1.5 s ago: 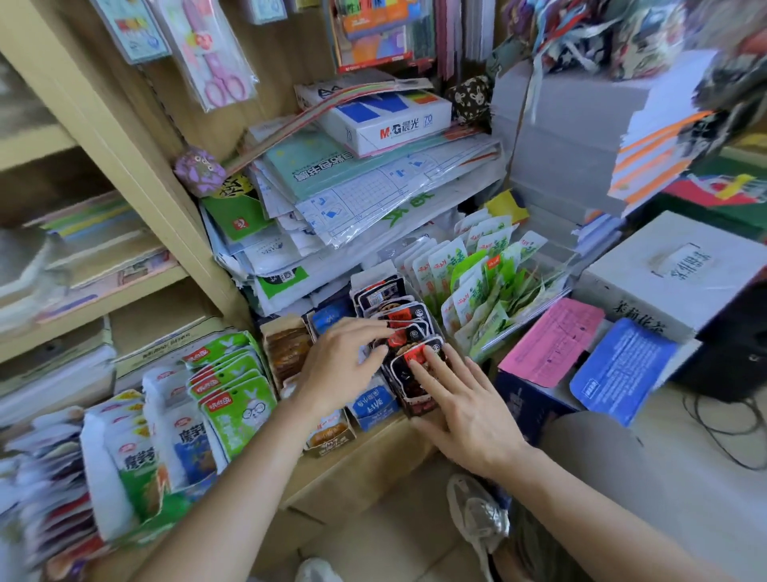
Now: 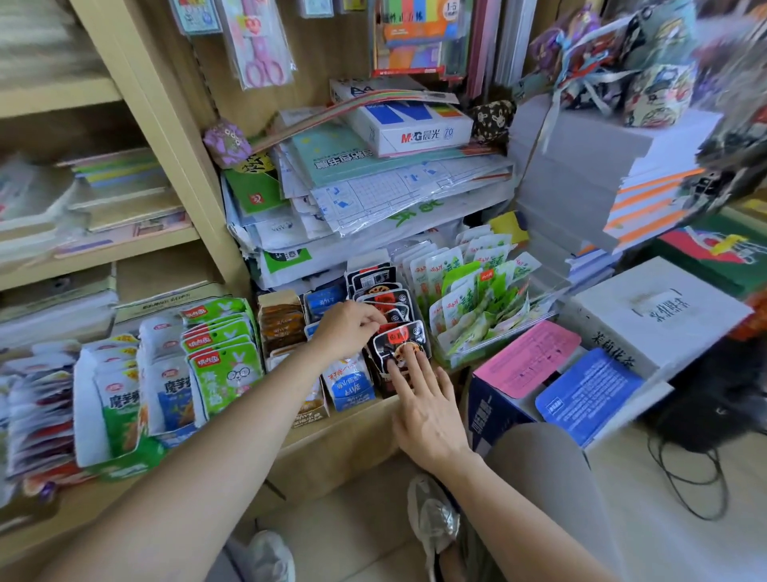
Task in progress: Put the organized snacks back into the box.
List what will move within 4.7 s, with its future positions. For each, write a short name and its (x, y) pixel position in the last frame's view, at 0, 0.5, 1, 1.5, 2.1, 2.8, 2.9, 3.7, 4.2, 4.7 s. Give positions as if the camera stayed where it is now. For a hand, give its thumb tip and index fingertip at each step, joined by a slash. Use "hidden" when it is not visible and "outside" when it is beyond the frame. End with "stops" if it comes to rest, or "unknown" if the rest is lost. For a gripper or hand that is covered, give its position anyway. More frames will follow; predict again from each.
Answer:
left hand: (375, 322)/(384, 323) (396, 335)/(391, 335) (366, 359)/(369, 343) (340, 393)/(338, 377) (351, 378)/(339, 318) (338, 390)/(342, 359) (346, 391)/(345, 357) (469, 316)/(465, 305) (478, 320)/(474, 306) (472, 328)/(479, 321)
right hand: (401, 410)/(395, 358) (397, 416)/(391, 360) (408, 406)/(395, 358) (401, 411)/(387, 358) (402, 420)/(383, 365) (401, 419)/(384, 365) (400, 419)/(385, 364) (515, 323)/(517, 311) (540, 330)/(534, 293) (538, 351)/(543, 303)

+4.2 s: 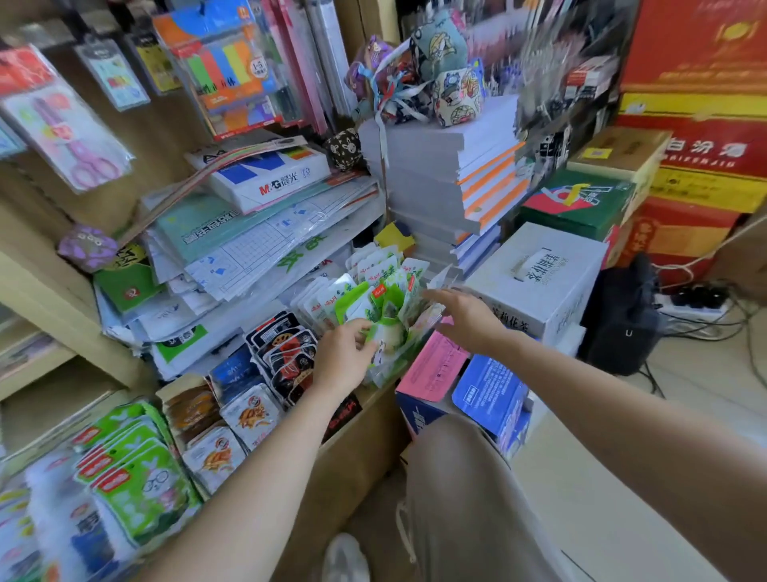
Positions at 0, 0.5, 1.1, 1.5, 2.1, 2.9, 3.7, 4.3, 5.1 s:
bright green panda snack packets: (378, 318) (376, 323) (385, 316) (397, 313) (388, 313) (380, 317) (366, 337) (370, 335) (379, 332)
pale green and white snack packets: (419, 318) (410, 321) (420, 305) (420, 300) (426, 282) (407, 296) (397, 304) (394, 299) (389, 286)
left hand: (376, 338)/(371, 325) (372, 348)/(378, 339) (382, 323)/(385, 312) (401, 335)/(392, 293) (373, 339)/(367, 348) (386, 326)/(358, 297) (361, 329)/(341, 321) (365, 336)/(356, 299) (382, 306)/(376, 299)
right hand: (438, 326)/(421, 294) (435, 347)/(425, 302) (441, 321)/(442, 314) (435, 311)/(437, 305) (427, 305)/(432, 302) (403, 319)/(392, 294) (411, 307)/(411, 304) (391, 307)/(394, 278) (386, 299)/(381, 288)

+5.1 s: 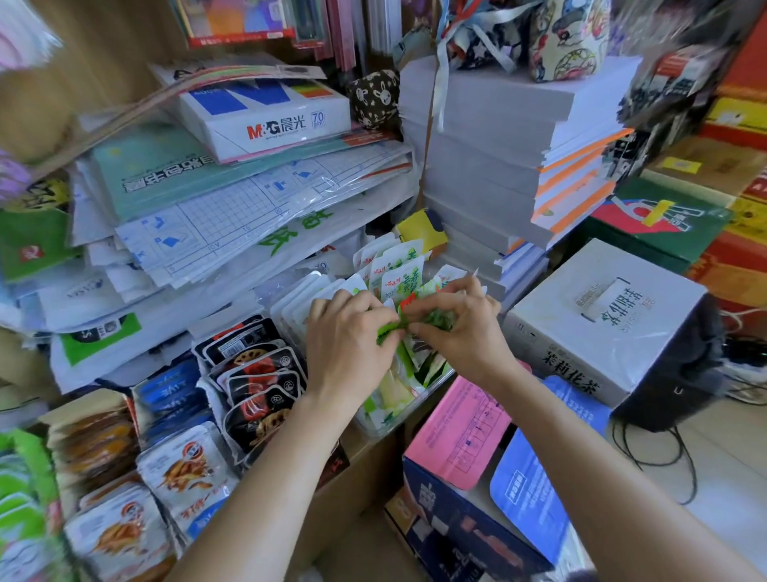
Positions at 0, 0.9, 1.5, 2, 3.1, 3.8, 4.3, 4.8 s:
bright green panda snack packets: (391, 366) (364, 369) (374, 368) (366, 370) (368, 369) (382, 364) (391, 381) (391, 381)
pale green and white snack packets: (431, 318) (418, 332) (418, 321) (421, 347) (421, 347) (432, 330) (457, 321) (469, 312)
left hand: (401, 331)/(395, 318) (334, 324)/(339, 329) (367, 372)/(352, 310) (356, 365)/(330, 320) (342, 346)/(329, 326) (368, 351)/(368, 304) (456, 357)/(448, 345) (430, 311)/(419, 307)
right hand: (410, 322)/(406, 307) (381, 365)/(409, 310) (403, 333)/(432, 345) (399, 308)/(391, 290) (387, 290)/(371, 286) (451, 329)/(439, 291) (496, 306)/(491, 291) (480, 318)/(481, 282)

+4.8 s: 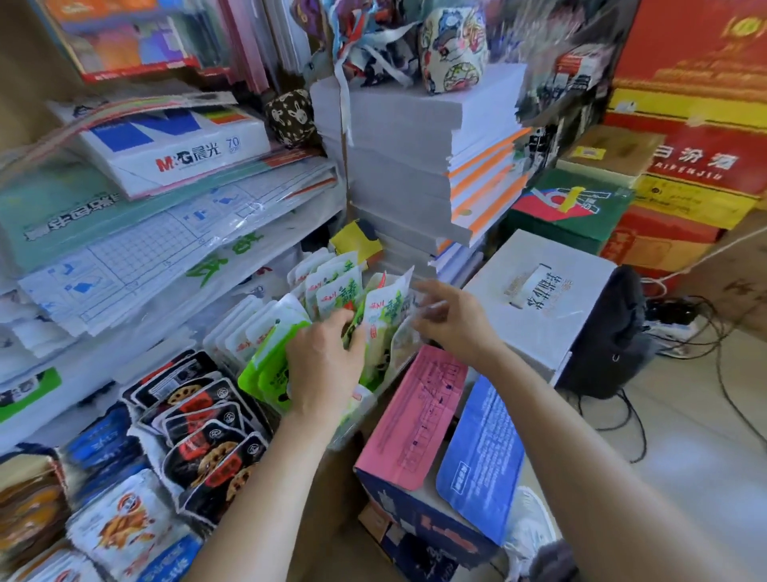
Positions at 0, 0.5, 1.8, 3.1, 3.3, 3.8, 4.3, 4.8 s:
pale green and white snack packets: (392, 318) (394, 331) (391, 318) (377, 312) (392, 303) (419, 302) (398, 298) (394, 295)
left hand: (363, 321)/(353, 319) (362, 337)/(356, 315) (354, 325)/(352, 308) (347, 324)/(349, 290) (359, 314)/(349, 287) (360, 309)/(347, 324) (378, 308)/(363, 284) (360, 309)/(362, 295)
right hand: (416, 320)/(413, 285) (418, 327)/(414, 302) (457, 311)/(454, 306) (405, 303)/(403, 287) (386, 309)/(397, 251) (401, 300)/(401, 272) (381, 312)/(405, 260) (358, 332)/(404, 250)

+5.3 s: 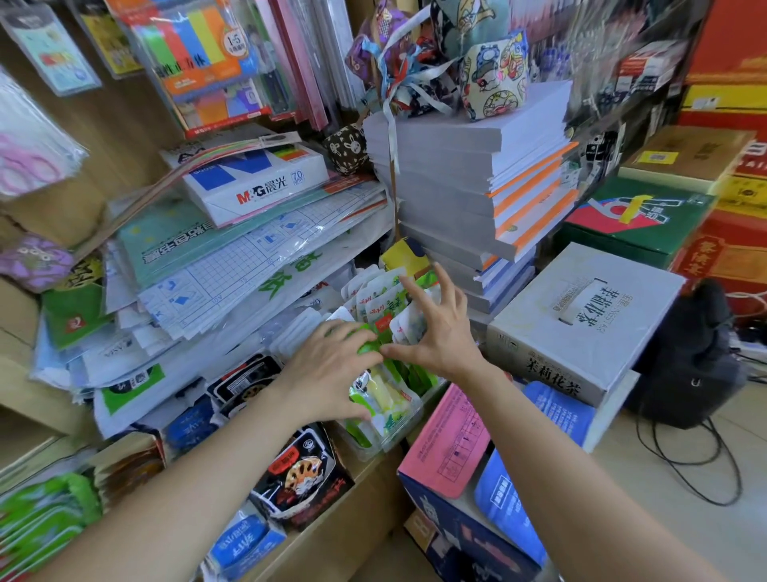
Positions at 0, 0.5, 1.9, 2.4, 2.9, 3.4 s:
pale green and white snack packets: (410, 330) (395, 328) (377, 345) (366, 380) (363, 371) (363, 371)
left hand: (377, 424)/(385, 355) (366, 426)/(376, 362) (375, 423)/(378, 340) (372, 391)/(338, 342) (318, 337)/(314, 307) (297, 350)/(308, 328)
right hand: (382, 347)/(402, 274) (375, 337)/(402, 286) (389, 326)/(394, 297) (402, 346)/(391, 300) (400, 345)/(379, 290) (364, 374)/(340, 333)

